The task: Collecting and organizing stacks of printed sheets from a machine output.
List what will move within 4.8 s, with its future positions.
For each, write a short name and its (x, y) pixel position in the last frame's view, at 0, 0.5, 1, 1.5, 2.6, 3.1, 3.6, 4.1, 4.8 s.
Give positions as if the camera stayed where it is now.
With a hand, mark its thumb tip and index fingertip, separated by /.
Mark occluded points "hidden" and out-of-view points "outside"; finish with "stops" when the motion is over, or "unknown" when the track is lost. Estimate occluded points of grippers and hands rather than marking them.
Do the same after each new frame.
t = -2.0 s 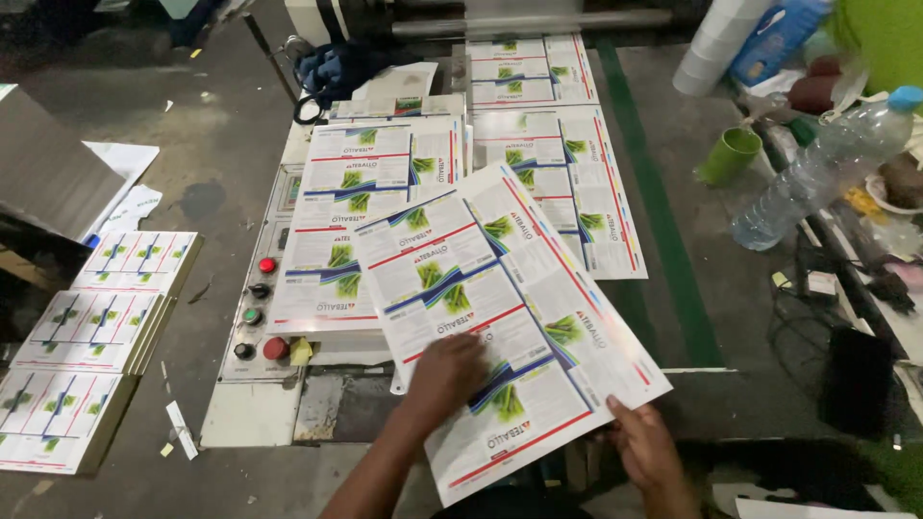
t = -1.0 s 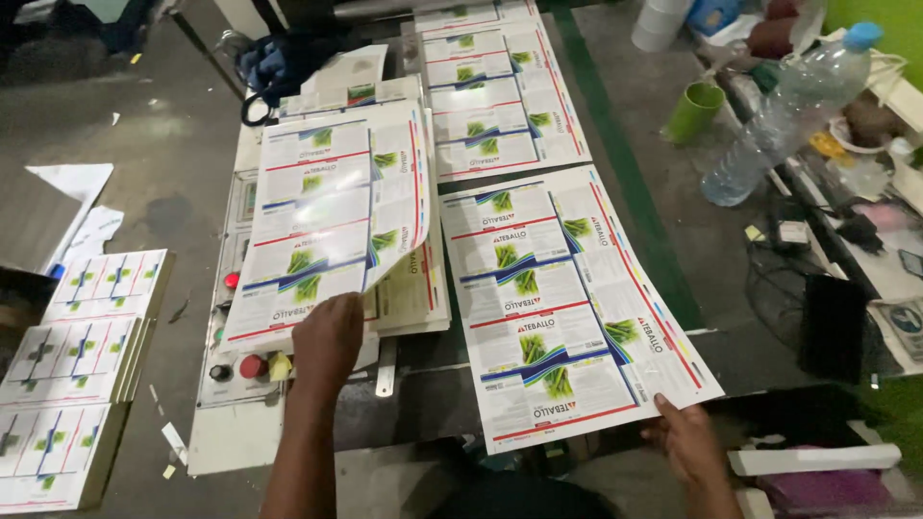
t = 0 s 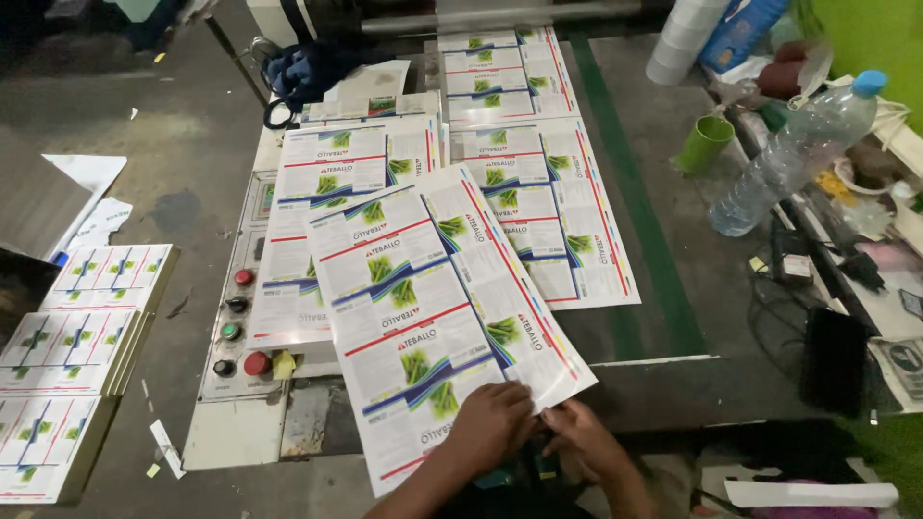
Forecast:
printed label sheet: (440, 320) (530, 318) (588, 320) (564, 300) (507, 126) stops
printed label sheet: (346, 195) (346, 195) (346, 195) (371, 245) (450, 324) (557, 317) (576, 315) (548, 272) (467, 84)
printed label sheet: hidden hidden hidden (350, 214) (350, 214) (350, 214) (351, 227) (365, 268) (442, 325)
left hand: (531, 424)/(526, 412) (411, 328)/(405, 310) (397, 330)/(389, 316) (406, 333)/(402, 331) (513, 396)/(507, 375) (416, 342)/(390, 302) (381, 304)/(379, 312) (423, 343)/(417, 344) (542, 430)/(534, 410)
right hand: (549, 413)/(539, 399) (644, 402)/(635, 397) (689, 430)/(682, 422) (639, 414)/(634, 409) (578, 396)/(569, 392) (667, 411)/(659, 405) (676, 431)/(669, 425) (623, 360)/(620, 355) (554, 401)/(542, 393)

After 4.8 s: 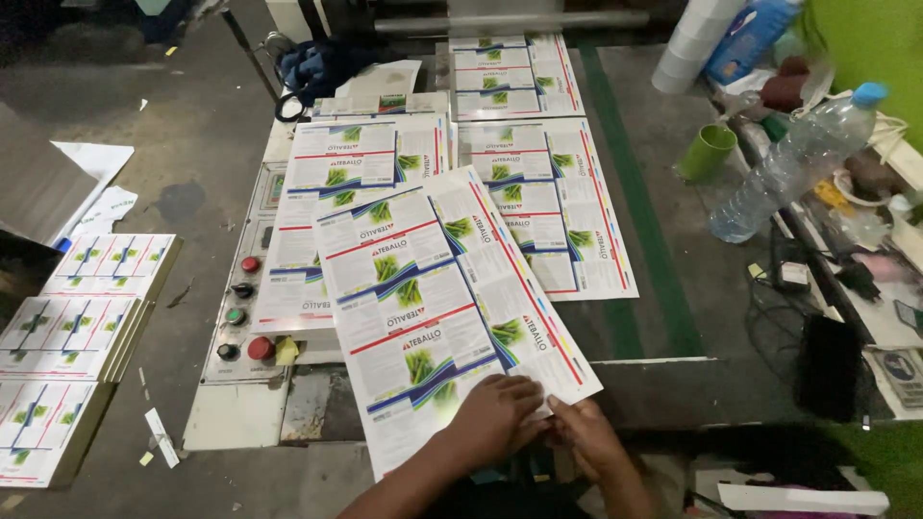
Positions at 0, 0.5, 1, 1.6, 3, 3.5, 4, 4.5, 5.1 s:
printed label sheet: (447, 317) (560, 314) (582, 318) (552, 273) (502, 117) stops
printed label sheet: (353, 190) (353, 190) (362, 218) (359, 260) (541, 305) (578, 321) (541, 280) (524, 231) (471, 64)
printed label sheet: hidden hidden hidden (358, 136) (358, 136) (356, 222) (366, 249) (369, 250) (361, 242)
left hand: (543, 426)/(535, 406) (424, 326)/(404, 291) (401, 308)/(398, 307) (421, 339)/(417, 338) (423, 322)/(401, 290) (403, 312)/(397, 310) (416, 341)/(409, 345) (419, 350)/(416, 349) (420, 350)/(418, 331)
right hand: (555, 399)/(543, 391) (658, 405)/(650, 397) (673, 426)/(667, 419) (630, 361)/(625, 357) (670, 410)/(663, 404) (690, 425)/(685, 415) (642, 388)/(638, 380) (625, 344)/(621, 338) (594, 264)/(600, 256)

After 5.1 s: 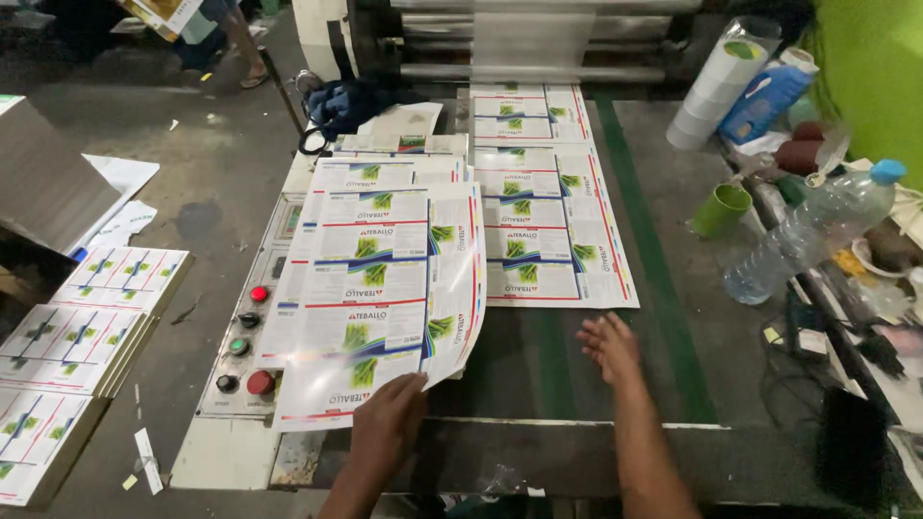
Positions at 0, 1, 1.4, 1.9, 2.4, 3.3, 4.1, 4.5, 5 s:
printed label sheet: (381, 296) (588, 340) (557, 314) (499, 190) stops
printed label sheet: (378, 174) (378, 174) (370, 261) (376, 287) (464, 358) (581, 387) (546, 289) (492, 225) (492, 225)
printed label sheet: hidden hidden hidden (374, 174) (374, 174) (364, 267) (366, 323) (386, 356) (482, 374)
left hand: (422, 399)/(421, 379) (424, 385)/(412, 346) (410, 364)/(411, 363) (428, 375)/(432, 362) (513, 440)/(509, 419) (398, 365)/(399, 364) (437, 401)/(431, 400) (473, 443)/(471, 433) (495, 415)/(494, 402)
right hand: (601, 319)/(606, 311) (668, 453)/(666, 442) (629, 398)/(625, 389) (607, 405)/(607, 390) (571, 444)/(563, 433) (693, 488)/(696, 475) (623, 335)/(618, 328) (573, 417)/(569, 401) (603, 443)/(593, 440)

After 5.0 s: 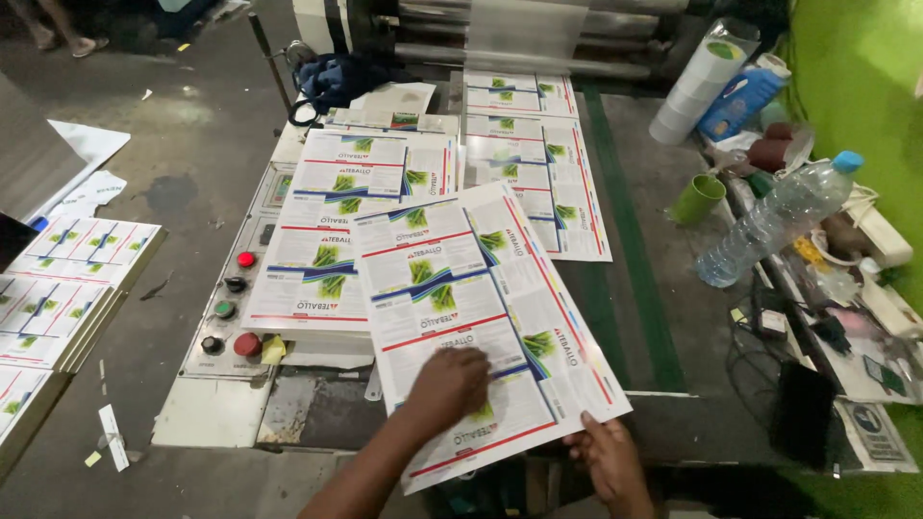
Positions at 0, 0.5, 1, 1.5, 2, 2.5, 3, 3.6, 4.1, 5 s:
printed label sheet: (483, 332) (572, 333) (547, 312) (538, 259) (524, 76) stops
printed label sheet: (346, 216) (346, 216) (363, 230) (357, 232) (357, 226) (420, 305) (488, 276) (551, 248) (547, 105) (547, 105)
printed label sheet: hidden hidden hidden hidden hidden (319, 214) (319, 214) (371, 211) (373, 190) (555, 316)
left hand: (487, 382)/(486, 371) (417, 347)/(405, 321) (398, 339)/(399, 341) (398, 340)/(399, 337) (398, 332)/(395, 336) (503, 409)/(500, 393) (421, 347)/(410, 323) (389, 334)/(392, 327) (406, 310)/(404, 298) (401, 352)/(383, 312)
right hand: (585, 414)/(575, 411) (659, 445)/(654, 437) (624, 428)/(620, 423) (605, 340)/(600, 338) (592, 281)/(589, 278) (512, 385)/(500, 376) unknown

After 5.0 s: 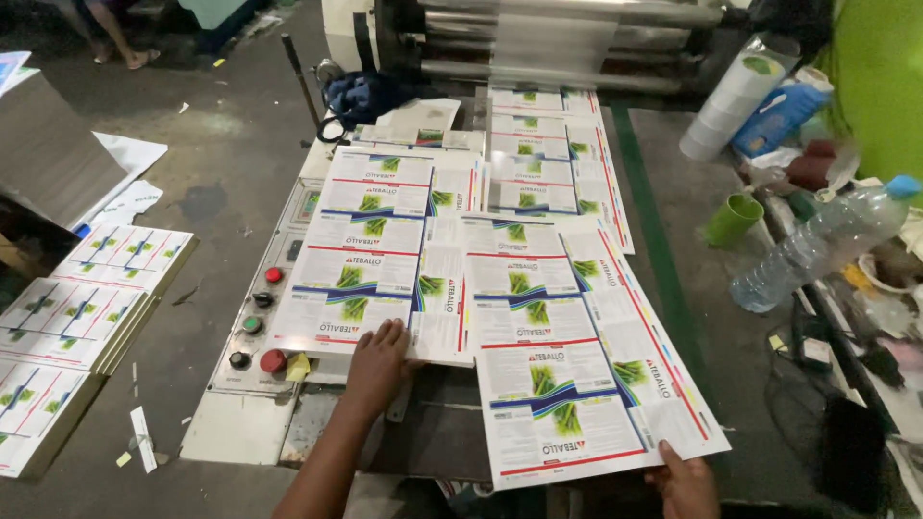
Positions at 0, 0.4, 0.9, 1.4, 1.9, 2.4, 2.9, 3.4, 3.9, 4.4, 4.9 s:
printed label sheet: (580, 346) (591, 336) (584, 281) (611, 155) stops
printed label sheet: (382, 248) (382, 248) (388, 244) (459, 307) (528, 347) (605, 362) (591, 330) (558, 117) stops
printed label sheet: hidden hidden hidden (425, 222) (425, 222) (425, 222) (465, 260) (499, 296) (538, 348) (610, 378) (607, 364)
printed label sheet: hidden hidden hidden hidden hidden hidden hidden (408, 229) (408, 229) (408, 229) (416, 257)
left hand: (421, 368)/(404, 327) (414, 345)/(403, 352) (406, 340)/(403, 341) (499, 414)/(495, 405) (446, 355)/(443, 337) (409, 344)/(409, 338) (424, 351)/(422, 347) (452, 402)/(450, 394) (515, 440)/(511, 423) (430, 360)/(408, 314) (411, 338)/(413, 339)
right hand: (661, 442)/(663, 429) (657, 452)/(657, 442) (624, 373)/(619, 368) (559, 437)/(550, 421) (621, 438)/(613, 433) (676, 485)/(676, 474) (640, 452)/(635, 450) (607, 423)/(603, 410) (576, 447)/(566, 444) (671, 489)/(668, 477) (650, 493)/(646, 485)

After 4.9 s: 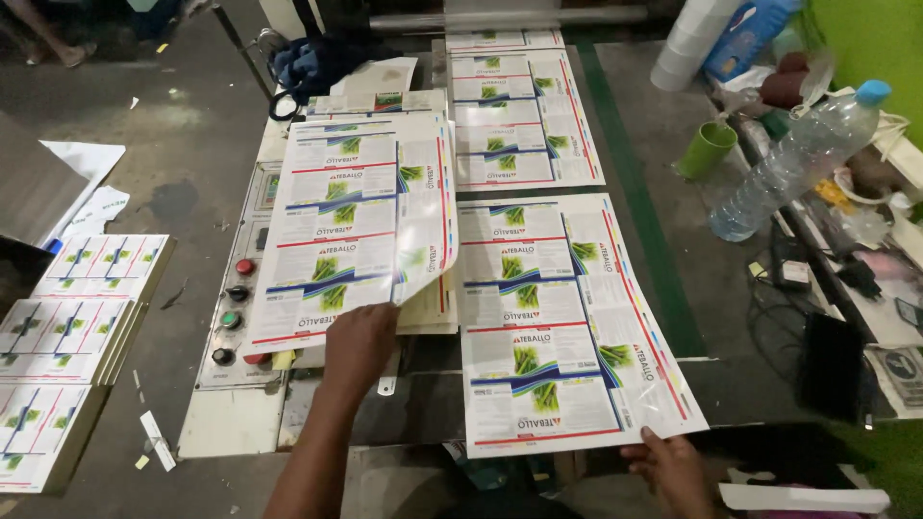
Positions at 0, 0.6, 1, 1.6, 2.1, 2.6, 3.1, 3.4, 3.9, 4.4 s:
printed label sheet: (570, 320) (496, 62) stops
printed label sheet: (358, 238) (343, 255) (418, 303) (555, 310) (584, 314) (557, 276) (547, 223) stops
printed label sheet: hidden (276, 209) (276, 209) (276, 209) (370, 211) (377, 242) (386, 297) (448, 312) (541, 321) (590, 337)
printed label sheet: hidden hidden hidden hidden hidden (346, 138) (346, 138) (346, 138) (346, 138) (327, 236)
left hand: (388, 318)/(390, 318) (405, 347)/(405, 336) (514, 404)/(510, 394) (417, 336)/(393, 297) (366, 298)/(365, 296) (388, 341)/(386, 333) (464, 379)/(466, 364) (526, 419)/(523, 406) (423, 342)/(396, 296) (382, 319)/(381, 319)
right hand: (646, 430)/(641, 422) (621, 351)/(615, 345) (550, 393)/(541, 374) (656, 400)/(660, 382) (678, 432)/(674, 424) (631, 379)/(629, 370) (597, 387)/(591, 372) (547, 400)/(538, 391) (653, 393)/(651, 387) (687, 428)/(690, 408)

